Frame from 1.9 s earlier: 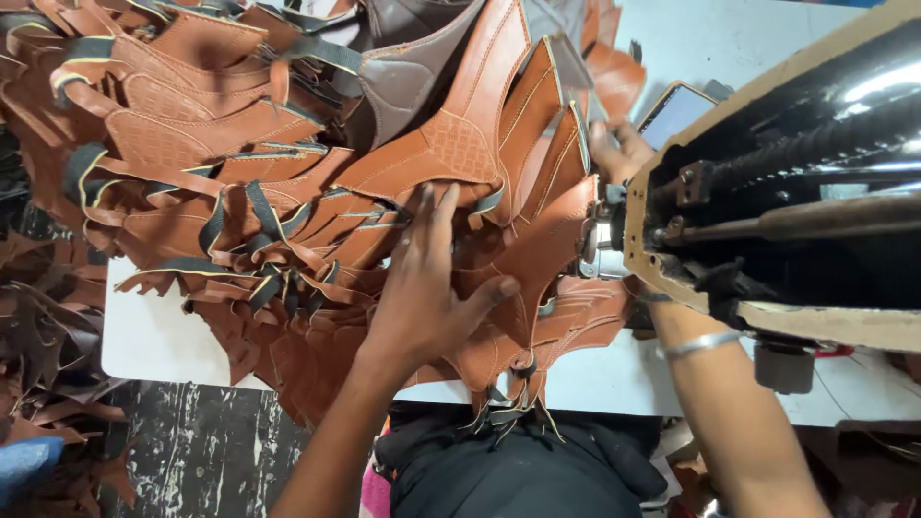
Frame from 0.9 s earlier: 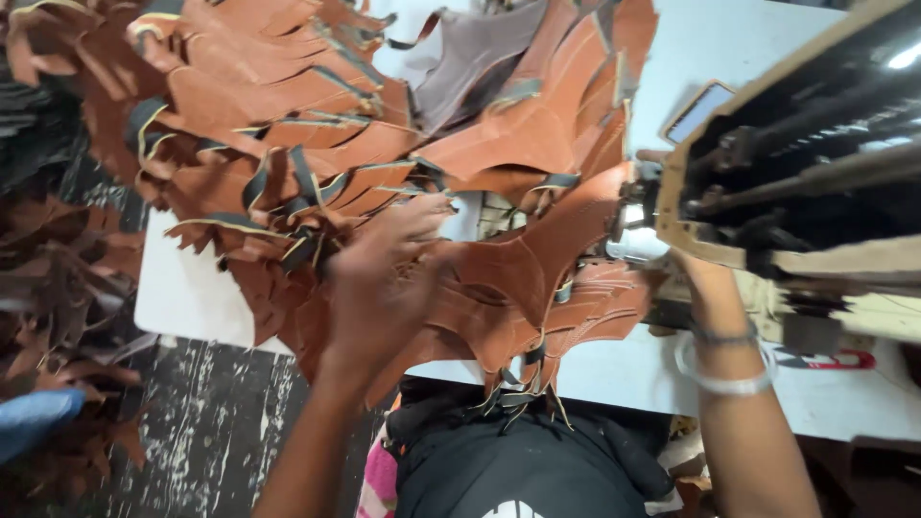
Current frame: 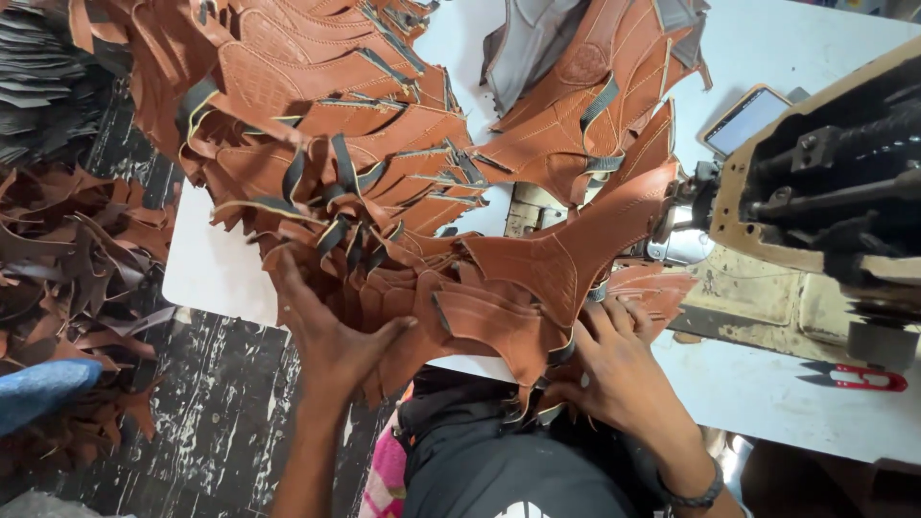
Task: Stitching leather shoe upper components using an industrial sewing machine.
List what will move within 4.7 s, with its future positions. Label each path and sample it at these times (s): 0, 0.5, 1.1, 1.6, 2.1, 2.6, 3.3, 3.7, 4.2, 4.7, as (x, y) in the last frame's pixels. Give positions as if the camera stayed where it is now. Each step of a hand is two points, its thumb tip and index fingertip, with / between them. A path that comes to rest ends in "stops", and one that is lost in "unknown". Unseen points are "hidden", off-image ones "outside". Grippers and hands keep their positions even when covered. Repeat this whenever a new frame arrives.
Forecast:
thick bundle of brown leather uppers: (353, 273) (404, 298) (251, 293) (610, 432) (633, 457) (659, 458) (687, 474) (688, 470) (615, 417) (674, 423)
large pile of brown leather uppers: (317, 122) (317, 122) (317, 122) (317, 122) (317, 122) (334, 182) (324, 162) (325, 158) (329, 167) (329, 167)
brown leather shoe upper: hidden hidden (428, 364) (433, 373) (340, 332) (557, 422) (585, 426) (601, 413) hidden hidden
left hand: (412, 324)/(283, 254) (428, 356)/(406, 307) (330, 364)/(309, 337) (439, 440)/(427, 366) (362, 373)/(341, 376) (398, 283)/(399, 301) (393, 228)/(354, 216) (314, 220)/(261, 215) (453, 396)/(438, 380) (591, 483)/(607, 399)
right hand: (552, 393)/(564, 310) (547, 394)/(559, 307) (511, 419)/(514, 338) (579, 416)/(549, 405) (614, 451)/(580, 425) (599, 451)/(563, 450) (594, 463)/(569, 456) (608, 427)/(547, 419) (577, 372)/(553, 316) (581, 440)/(559, 384)

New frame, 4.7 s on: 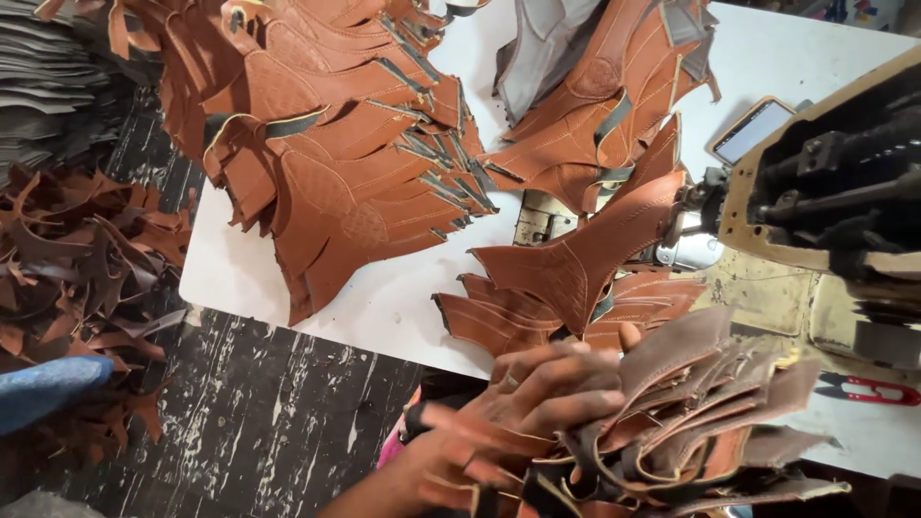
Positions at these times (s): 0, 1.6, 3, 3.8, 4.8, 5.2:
thick bundle of brown leather uppers: (676, 424) (692, 407) (712, 397) (771, 407) (631, 428) (632, 442)
small stack of brown leather uppers: (554, 319) (554, 319) (554, 319) (554, 319) (597, 308) (623, 308)
left hand: (595, 478)/(612, 396) outside/(684, 484) (585, 470)/(605, 437) (510, 426)/(509, 403) (511, 315)/(555, 274) (583, 318)/(609, 281)
right hand: (583, 442)/(561, 385) outside/(634, 467) (666, 455)/(654, 380) (808, 420)/(771, 343) (624, 442)/(627, 370) (635, 368)/(634, 426)

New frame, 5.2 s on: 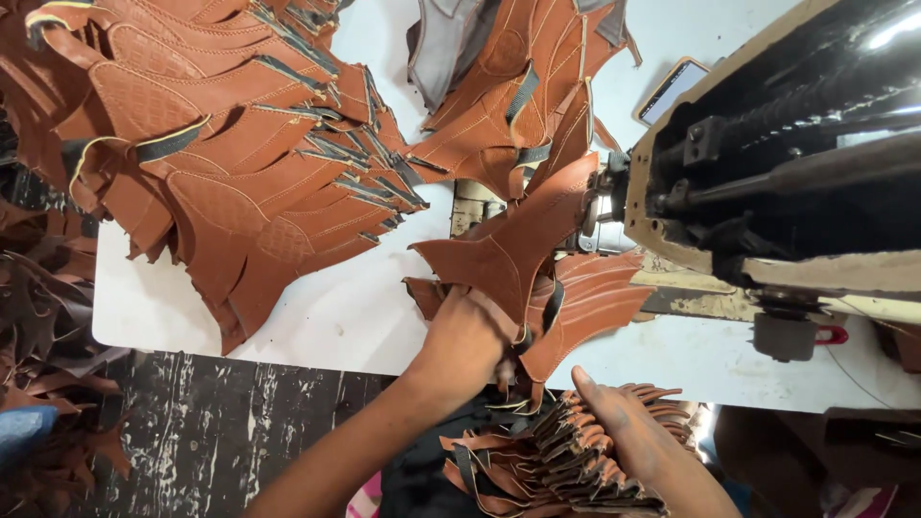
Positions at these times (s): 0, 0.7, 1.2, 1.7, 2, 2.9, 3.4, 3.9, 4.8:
thick bundle of brown leather uppers: (576, 449) (579, 452) (577, 448) (520, 427) (487, 401) (519, 343) (529, 337) (614, 296) (614, 296)
small stack of brown leather uppers: (547, 317) (550, 327) (549, 300) (550, 298) (549, 293) (464, 225) (464, 225) (464, 225) hidden
brown leather shoe upper: hidden hidden hidden hidden hidden hidden hidden (581, 292) (581, 323)
left hand: (510, 330)/(531, 290) (478, 362)/(478, 339) (475, 279)/(489, 258) (460, 289)/(477, 249) (424, 305)/(424, 243) (453, 302)/(417, 272) (480, 336)/(419, 293) (602, 366)/(602, 338) (577, 337)/(567, 304)
right hand: (579, 367)/(586, 424) (584, 382)/(585, 393) (582, 369)/(582, 418) (514, 493)/(501, 356) (437, 448)/(461, 359) (578, 325)/(606, 288) (559, 368)/(575, 289) (596, 302)/(605, 258) (591, 345)/(601, 307)

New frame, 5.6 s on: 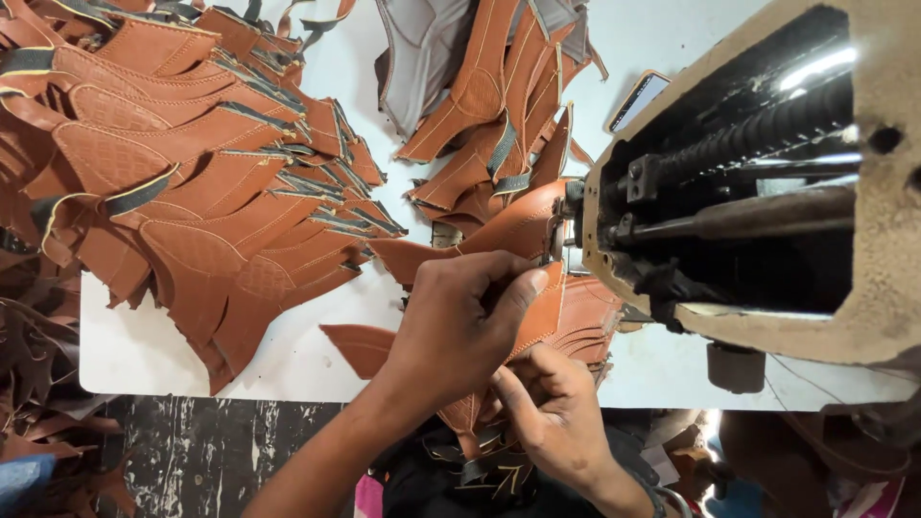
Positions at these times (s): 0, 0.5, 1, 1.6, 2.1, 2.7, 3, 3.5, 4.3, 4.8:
brown leather shoe upper: (525, 324) (530, 302) (503, 249) (505, 181) stops
brown leather shoe upper: hidden hidden hidden hidden (556, 353) (523, 325) (533, 312) (499, 270) (484, 132) (484, 132)
brown leather shoe upper: hidden hidden hidden hidden hidden hidden hidden hidden (584, 339) (521, 326)
left hand: (539, 274)/(530, 276) (532, 255)/(519, 264) (540, 189)/(532, 201) (532, 314)/(530, 287) (558, 335)/(555, 327) (534, 267)/(525, 279) (537, 256)/(525, 270) (536, 212)/(525, 210) (549, 341)/(541, 324) (526, 267)/(521, 275)
right hand: (496, 374)/(494, 384) (501, 355)/(491, 358) (503, 299)/(491, 299) (585, 334)/(628, 292) (558, 352)/(587, 337) (496, 363)/(494, 380) (498, 356)/(495, 369) (496, 301)/(486, 304) (594, 359)/(621, 324) (524, 354)/(531, 348)

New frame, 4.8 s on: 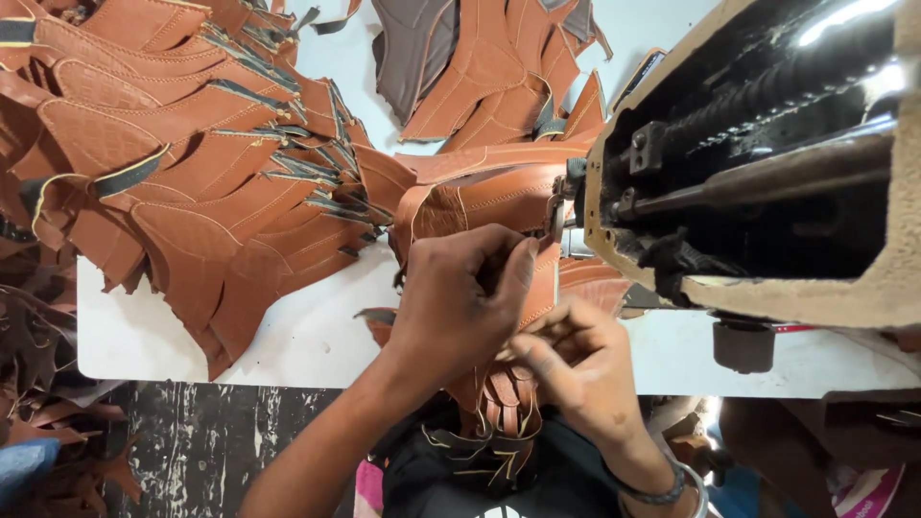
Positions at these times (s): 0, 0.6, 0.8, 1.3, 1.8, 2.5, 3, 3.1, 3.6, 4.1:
brown leather shoe upper: (525, 302) (517, 271) (494, 248) (498, 184) (498, 184) (498, 184) (498, 184) (498, 184) (498, 184) hidden
brown leather shoe upper: hidden hidden hidden hidden (580, 312) (528, 307) (526, 273) (505, 257) (530, 135) (530, 135)
left hand: (531, 246)/(525, 256) (535, 221)/(533, 231) (540, 195)/(531, 212) (537, 282)/(549, 264) (563, 328)/(554, 310) (542, 247)/(533, 254) (540, 208)/(530, 229) (544, 196)/(529, 222) (560, 245)/(542, 237) (582, 331)/(570, 315)
right hand: (529, 337)/(536, 332) (508, 337)/(507, 336) (507, 312)/(502, 310) (605, 305)/(616, 286) (614, 316)/(630, 303) (543, 330)/(551, 310) (497, 335)/(492, 334) (501, 324)/(495, 323) (583, 306)/(589, 291) (620, 334)/(638, 316)

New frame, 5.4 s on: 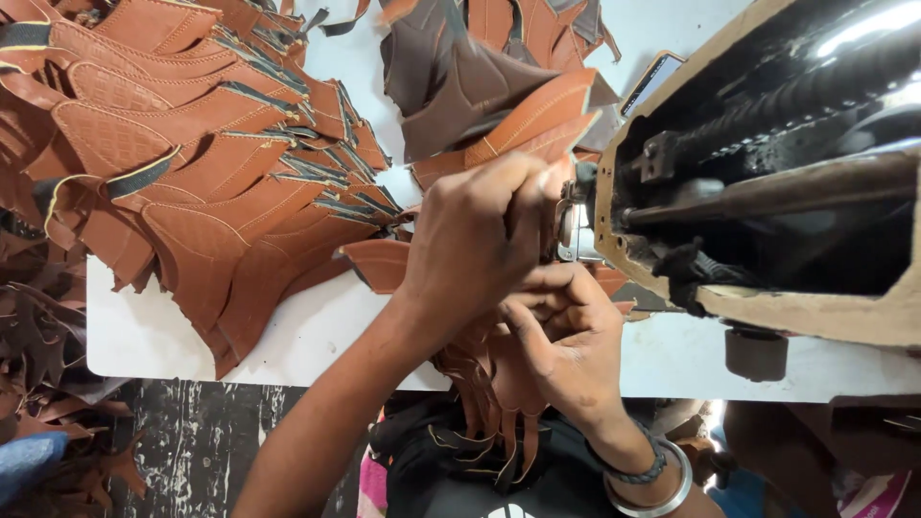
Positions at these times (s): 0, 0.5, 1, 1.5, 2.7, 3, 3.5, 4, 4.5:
brown leather shoe upper: (497, 259) (491, 219) (491, 219) (491, 219) (491, 219) (491, 219) hidden hidden hidden
brown leather shoe upper: hidden (579, 330) (562, 342) (531, 294) (480, 239) stops
brown leather shoe upper: hidden hidden hidden hidden hidden (574, 341) (531, 313) (533, 286) (504, 249)
left hand: (544, 173)/(537, 190) (554, 330)/(537, 318) (549, 307)/(551, 299) (542, 250)/(533, 250) (561, 263)/(557, 255) (564, 331)/(535, 317) (542, 266)/(527, 279) (540, 233)/(528, 243) (558, 161)/(557, 160)
right hand: (511, 306)/(524, 288) (592, 360)/(611, 307) (538, 371)/(566, 303) (499, 359)/(499, 360) (598, 329)/(611, 294) (612, 356)/(640, 325) (539, 336)/(548, 321) (509, 336)/(508, 337) (532, 290)/(526, 280)

